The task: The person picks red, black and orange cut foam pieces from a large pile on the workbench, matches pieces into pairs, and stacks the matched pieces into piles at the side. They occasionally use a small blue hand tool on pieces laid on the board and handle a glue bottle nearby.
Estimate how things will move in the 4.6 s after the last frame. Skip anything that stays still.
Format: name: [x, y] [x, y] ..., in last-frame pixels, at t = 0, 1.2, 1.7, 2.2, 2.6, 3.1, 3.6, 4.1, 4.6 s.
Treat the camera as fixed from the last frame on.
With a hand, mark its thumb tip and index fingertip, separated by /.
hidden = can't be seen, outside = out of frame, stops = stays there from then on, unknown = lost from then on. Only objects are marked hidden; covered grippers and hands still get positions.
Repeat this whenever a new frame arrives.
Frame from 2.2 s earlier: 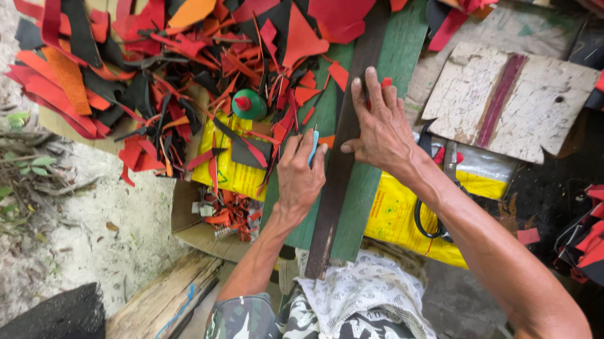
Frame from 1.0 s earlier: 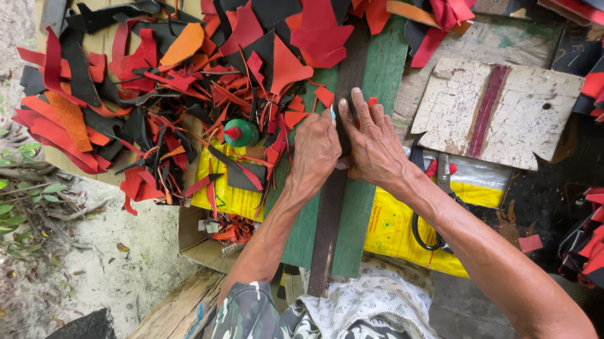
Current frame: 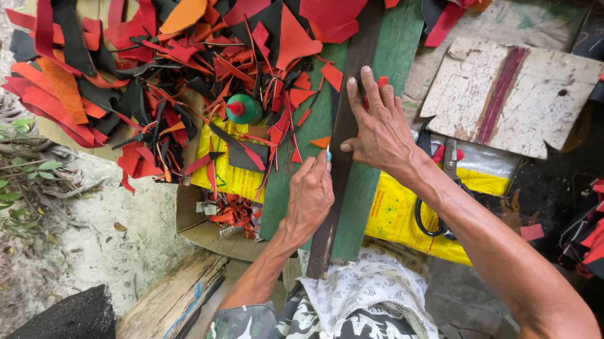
light blue craft knife: [328, 157] [306, 158] [288, 137] [328, 151] [329, 150] [306, 178] [300, 192] [341, 126] [344, 124]
long dark metal ruler: [343, 139] [343, 139] [343, 139] [343, 139] [343, 139] [342, 145] [325, 144] [335, 95] [335, 95]
red, black and orange foam piece: [382, 83] [382, 83] [382, 83] [382, 83] [382, 83] [382, 83] [367, 113] [381, 152] [373, 158]
small orange triangular foam offcut: [321, 142] [321, 142] [297, 124] stops
left hand: [327, 167]/[327, 149] [321, 159]/[308, 147] [300, 138]/[284, 126] [331, 158]/[335, 145] [329, 162]/[329, 148] [318, 178]/[305, 164] [320, 204]/[295, 184] [374, 138]/[356, 116] [378, 136]/[364, 116]
right hand: [347, 153]/[353, 81] [348, 150]/[353, 62] [347, 150]/[349, 62] [349, 152]/[337, 87] [349, 151]/[339, 82] [384, 105]/[384, 71] [387, 96]/[391, 97] [410, 137]/[418, 126] [383, 147]/[390, 130]

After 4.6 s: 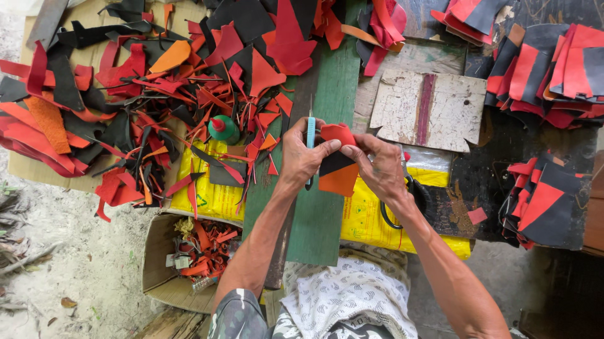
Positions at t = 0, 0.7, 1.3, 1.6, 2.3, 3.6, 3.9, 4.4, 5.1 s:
light blue craft knife: [311, 134] [322, 129] [313, 132] [282, 164] [278, 194] stops
long dark metal ruler: [300, 113] [300, 113] [300, 113] [296, 138] [295, 150] [294, 156] stops
red, black and orange foam piece: [338, 161] [351, 161] [598, 56] [585, 67] stops
crimson and black foam piece: [293, 34] [293, 34] [293, 34] [293, 34] [289, 20] [380, 113] [342, 128] [402, 95] [393, 100]
left hand: [339, 140]/[326, 127] [347, 142]/[335, 130] [336, 133]/[325, 119] [302, 160]/[289, 152] [299, 197]/[274, 191] stops
right hand: [344, 148]/[348, 136] [352, 141]/[353, 149] outside outside [305, 54]/[313, 51] [388, 143]/[388, 136] [355, 159]/[356, 144] [412, 131]/[416, 113] [400, 133]/[404, 119]

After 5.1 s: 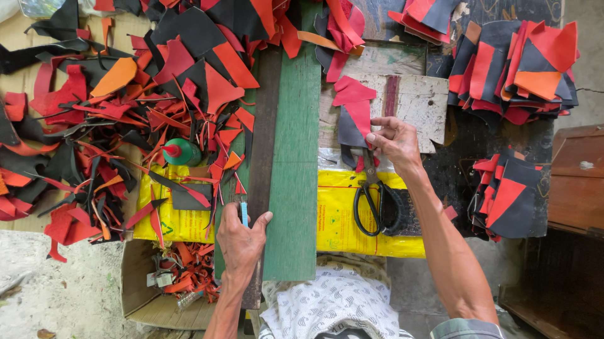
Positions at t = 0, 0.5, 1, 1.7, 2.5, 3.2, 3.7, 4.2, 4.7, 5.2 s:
light blue craft knife: [244, 214] [244, 215] [244, 215] [236, 254] [229, 294] [260, 286] [262, 287] [262, 287] [262, 287] [218, 274]
long dark metal ruler: [261, 169] [261, 169] [260, 172] [261, 177] [260, 179] [280, 172] [279, 173] [279, 172] [279, 171] [277, 167]
crimson and black foam piece: [354, 110] [355, 111] [354, 111] [313, 168] [298, 165] [293, 161] [293, 160] [294, 159] [292, 165] [292, 165]
left hand: [271, 215]/[244, 211] [270, 215]/[243, 211] [271, 215]/[244, 211] [255, 249]/[238, 250] [248, 291]/[242, 288] [276, 278]/[272, 289] [277, 277]/[264, 298] [279, 279]/[264, 299] [278, 278]/[262, 301] [230, 268]/[228, 273]
right hand: [368, 136]/[371, 122] [371, 135]/[373, 126] [367, 135]/[369, 126] [330, 150]/[320, 121] [317, 177]/[320, 165] [304, 164]/[305, 158] [304, 162]/[304, 156] [303, 162]/[304, 155] [287, 151]/[280, 128] [281, 182]/[283, 125]

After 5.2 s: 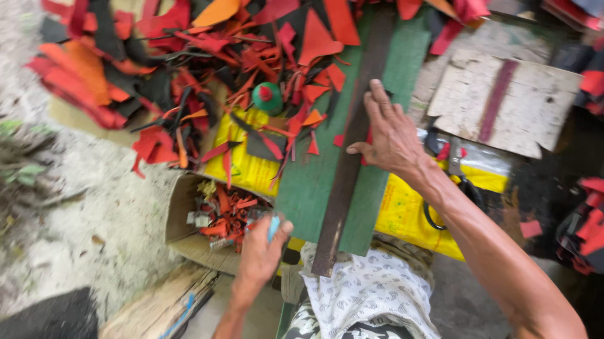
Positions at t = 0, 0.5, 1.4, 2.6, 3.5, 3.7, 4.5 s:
light blue craft knife: [274, 228] [253, 185] [269, 180] [235, 158] [350, 95] [351, 95] [350, 102]
left hand: [287, 225]/[281, 230] [252, 163]/[260, 181] [266, 184]/[268, 178] [239, 164]/[246, 164] [351, 98]/[353, 101] [352, 97]/[354, 101] [349, 105]/[350, 102]

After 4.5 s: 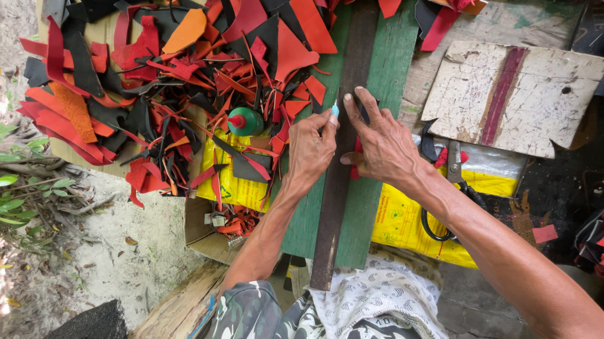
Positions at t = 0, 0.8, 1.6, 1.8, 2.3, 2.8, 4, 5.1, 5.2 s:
light blue craft knife: [335, 112] [328, 161] [332, 118] [334, 110] [334, 111] [330, 144] [334, 111] stops
left hand: [334, 116]/[335, 111] [327, 168]/[329, 161] [331, 126]/[336, 120] [335, 115]/[339, 113] [333, 114]/[335, 111] [328, 150]/[331, 145] [336, 117]/[339, 108] [333, 113]/[335, 114] [332, 114]/[334, 116]

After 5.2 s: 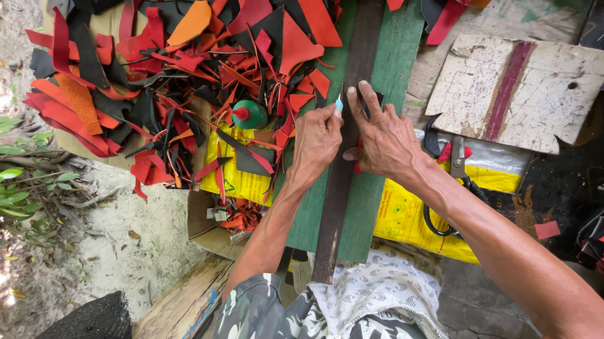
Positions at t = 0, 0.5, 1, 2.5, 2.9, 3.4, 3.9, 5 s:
light blue craft knife: [338, 105] [336, 120] [327, 180] [337, 107] [338, 105] [339, 104] [338, 108] [328, 97]
left hand: [336, 108]/[338, 110] [334, 126]/[335, 131] [326, 182]/[330, 180] [338, 112]/[342, 105] [339, 110]/[343, 103] [339, 103]/[338, 111] [336, 113]/[330, 126] [333, 103]/[329, 97]
right hand: [353, 164]/[352, 91] [353, 164]/[354, 91] [351, 163]/[356, 89] [354, 155]/[356, 89] stops

